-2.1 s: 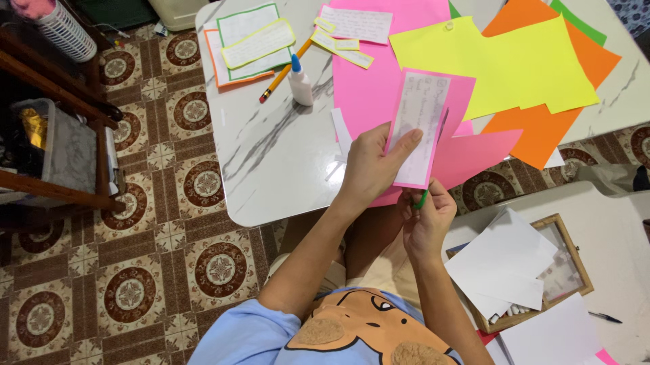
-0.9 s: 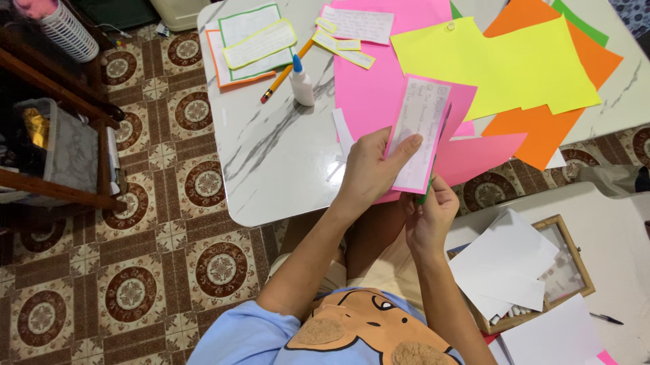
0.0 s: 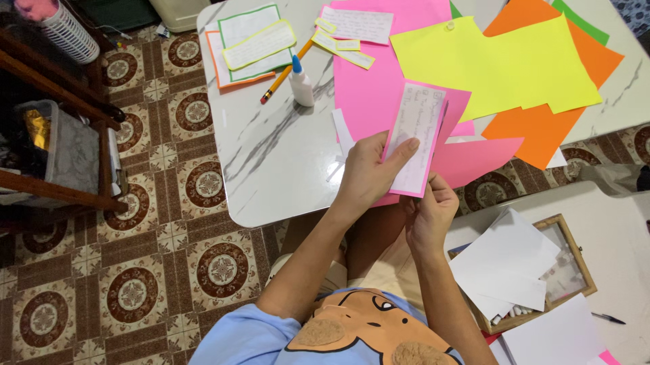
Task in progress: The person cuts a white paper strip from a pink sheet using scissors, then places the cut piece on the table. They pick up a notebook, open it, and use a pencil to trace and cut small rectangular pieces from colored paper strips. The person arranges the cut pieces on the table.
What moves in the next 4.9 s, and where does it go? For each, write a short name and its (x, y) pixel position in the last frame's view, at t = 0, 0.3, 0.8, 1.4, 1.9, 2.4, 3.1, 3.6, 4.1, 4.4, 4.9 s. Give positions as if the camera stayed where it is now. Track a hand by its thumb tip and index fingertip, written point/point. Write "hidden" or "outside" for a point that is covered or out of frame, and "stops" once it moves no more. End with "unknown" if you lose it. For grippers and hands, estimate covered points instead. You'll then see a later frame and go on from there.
pink-bordered white note card: (415, 139) (416, 142) (418, 145) (418, 148) (415, 146) (395, 138) (374, 13) (362, 48) (354, 41) stops
green-handled scissors: (429, 174) (433, 172) (435, 170) (437, 167) (434, 165) (440, 149) (424, 149) (419, 148) (422, 147) (420, 147) (570, 211)
pink paper sheet with a cut-out corner: (469, 159) (470, 161) (471, 163) (472, 165) (470, 166) (461, 179) (461, 179) (461, 179) (461, 179) (453, 179) (466, 192)
left hand: (415, 140)/(415, 143) (416, 144)/(417, 146) (417, 146)/(418, 150) (417, 149)/(418, 155) (415, 148)/(417, 150) (391, 138)/(394, 147) (372, 31)/(373, 24) (387, 57)/(360, 33) (404, 156)/(400, 146) (414, 148)/(403, 150) (477, 174)/(474, 175)
right hand: (423, 175)/(413, 181) (426, 174)/(416, 174) (426, 173)/(416, 173) (429, 171)/(419, 167) (427, 169)/(417, 175) (434, 166)/(417, 174) (417, 165)/(406, 175) (414, 162)/(402, 173) (426, 159)/(405, 172) (428, 164)/(406, 177) (557, 214)/(542, 203)

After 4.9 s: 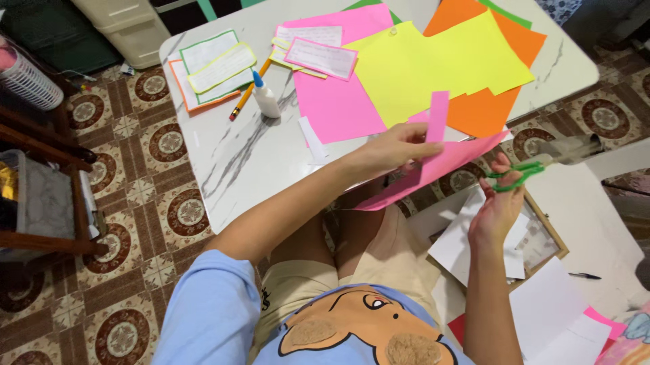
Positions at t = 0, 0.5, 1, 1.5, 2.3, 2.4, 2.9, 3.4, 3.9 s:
green-handled scissors: (528, 169) (580, 112) (560, 38) (451, 70) (441, 80) stops
pink paper sheet with a cut-out corner: (437, 164) (479, 116) (482, 69) (483, 83) stops
bunch of loose white paper sheets: (467, 241) (467, 241) (467, 241) (467, 241) (467, 241) (495, 241) (492, 236) (507, 239) (551, 280)
left hand: (443, 147)/(442, 150) (462, 35)/(469, 42) (391, 63)/(389, 71) (396, 103)/(389, 109) (473, 218)/(469, 208) (467, 232)/(459, 210) (449, 233)/(443, 218) (472, 231)/(469, 227) (522, 277)/(521, 274)
right hand: (519, 175)/(505, 169) (537, 129)/(578, 117) (536, 66)/(570, 50) (459, 84)/(467, 81) (533, 243)/(536, 255) (517, 272)/(523, 275) (462, 258)/(501, 246) (487, 245)/(506, 246) (547, 287)/(553, 285)

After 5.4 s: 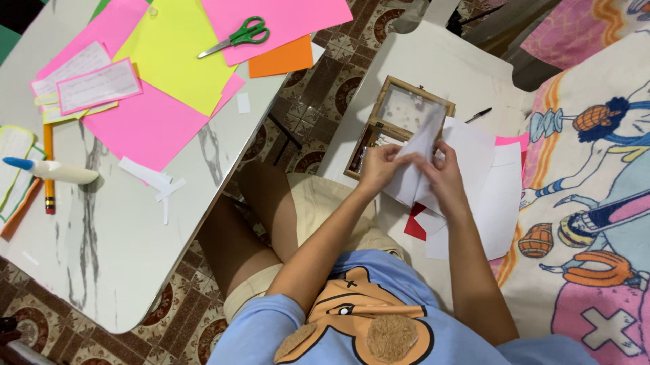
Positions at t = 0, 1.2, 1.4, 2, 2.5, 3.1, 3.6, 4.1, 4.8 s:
bunch of loose white paper sheets: (416, 157) (475, 56) (468, 47) (449, 87) stops
folded white sheet with handwriting: (469, 159) (469, 159) (469, 159) (469, 159) (464, 171) (425, 161) (416, 166) (408, 156) (441, 135)
white paper offcut: hidden (436, 219) (436, 219) (436, 219) (436, 219) (417, 215) (411, 219) stops
left hand: (408, 157)/(404, 153) (403, 135)/(407, 124) (392, 129)/(396, 124) (407, 138)/(410, 135) (430, 184)/(420, 181) (385, 160)/(382, 166) (382, 171)/(376, 165) (382, 153)/(381, 149) (383, 146)/(384, 134)
right hand: (422, 158)/(439, 146) (500, 62)/(504, 47) (506, 38)/(508, 32) (485, 80)/(491, 64) (461, 189)/(488, 182) (439, 178)/(448, 169) (432, 178)/(453, 167) (445, 152)/(445, 147) (453, 149)/(471, 133)

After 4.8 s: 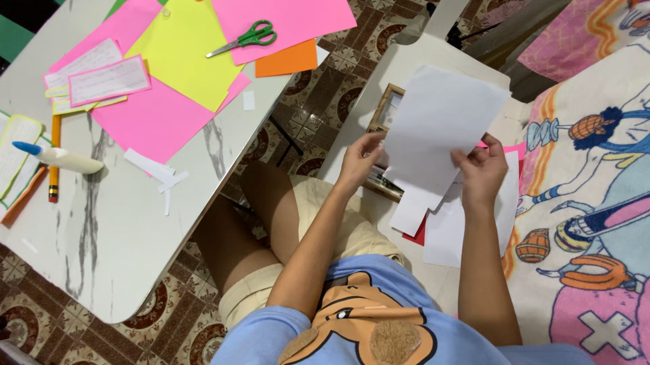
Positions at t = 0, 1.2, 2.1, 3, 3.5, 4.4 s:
folded white sheet with handwriting: (442, 132) (433, 146) (382, 158) (396, 164) (404, 166) (407, 196)
folded white sheet with notes and a diagram: hidden hidden (437, 173) (492, 146) (481, 151) (413, 111)
left hand: (383, 148)/(384, 136) (409, 170)/(411, 154) (350, 150)/(348, 146) (345, 154)/(344, 149) (361, 163)/(352, 149) (386, 136)/(404, 157)
right hand: (452, 151)/(469, 136) (433, 162)/(420, 169) (465, 177)/(469, 176) (506, 164)/(519, 154) (499, 154)/(498, 168) (397, 162)/(408, 138)

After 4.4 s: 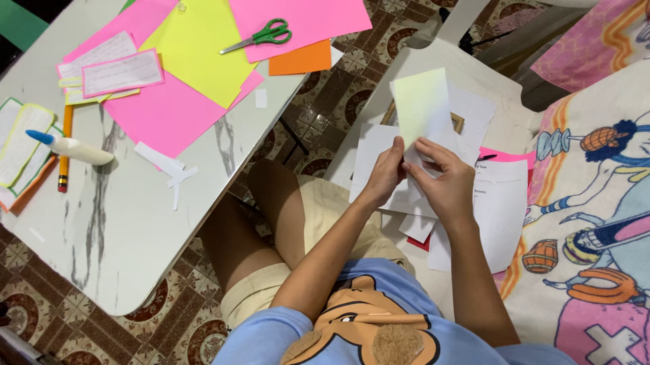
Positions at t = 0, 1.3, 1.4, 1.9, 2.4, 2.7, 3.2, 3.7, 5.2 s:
pink-bordered white note card: (122, 73) (122, 73) (122, 73) (122, 73) (122, 73) (122, 73) (122, 73) (122, 73) (137, 94)
folded white sheet with notes and a diagram: (424, 114) (423, 129) (429, 125) (447, 141) (422, 111) (399, 75) (412, 82) (390, 128) (221, 25)
left hand: (395, 138)/(413, 159) (356, 125)/(365, 144) (347, 124)/(359, 139) (374, 137)/(345, 100) (383, 121)/(386, 125) (351, 110)/(369, 107) (296, 125)/(345, 97) (255, 150)/(302, 88) (178, 164)/(171, 155)
right hand: (406, 165)/(418, 141) (484, 138)/(484, 135) (507, 134)/(507, 128) (523, 124)/(521, 122) (493, 79)/(519, 42) (467, 119)/(514, 96) (481, 120)/(495, 106) (445, 67)/(444, 55) (162, 102)/(146, 68)

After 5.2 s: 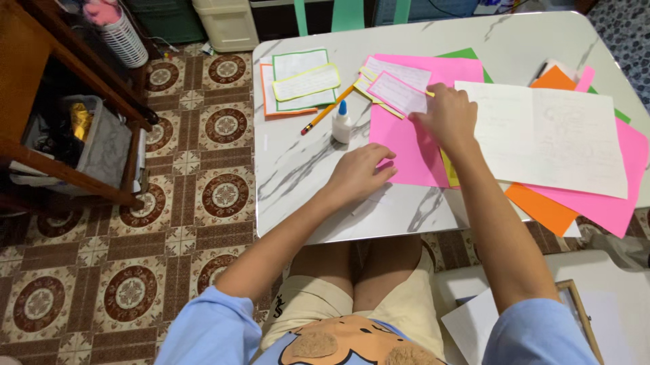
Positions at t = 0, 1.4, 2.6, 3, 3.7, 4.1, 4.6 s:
pink-bordered white note card: (398, 94) (401, 173) (415, 164) (420, 163) stops
yellow pencil: (328, 109) (327, 117) (470, 171) (458, 155) (451, 158) (452, 157) (457, 155)
left hand: (394, 171)/(391, 159) (392, 179)/(381, 157) (404, 193)/(396, 169) (414, 203)/(399, 178) stops
right hand: (412, 117)/(431, 91) (347, 99)/(349, 96) (440, 147)/(445, 143) (405, 145)/(418, 153) (406, 150)/(414, 159) (408, 147)/(416, 157) (409, 145)/(418, 154)

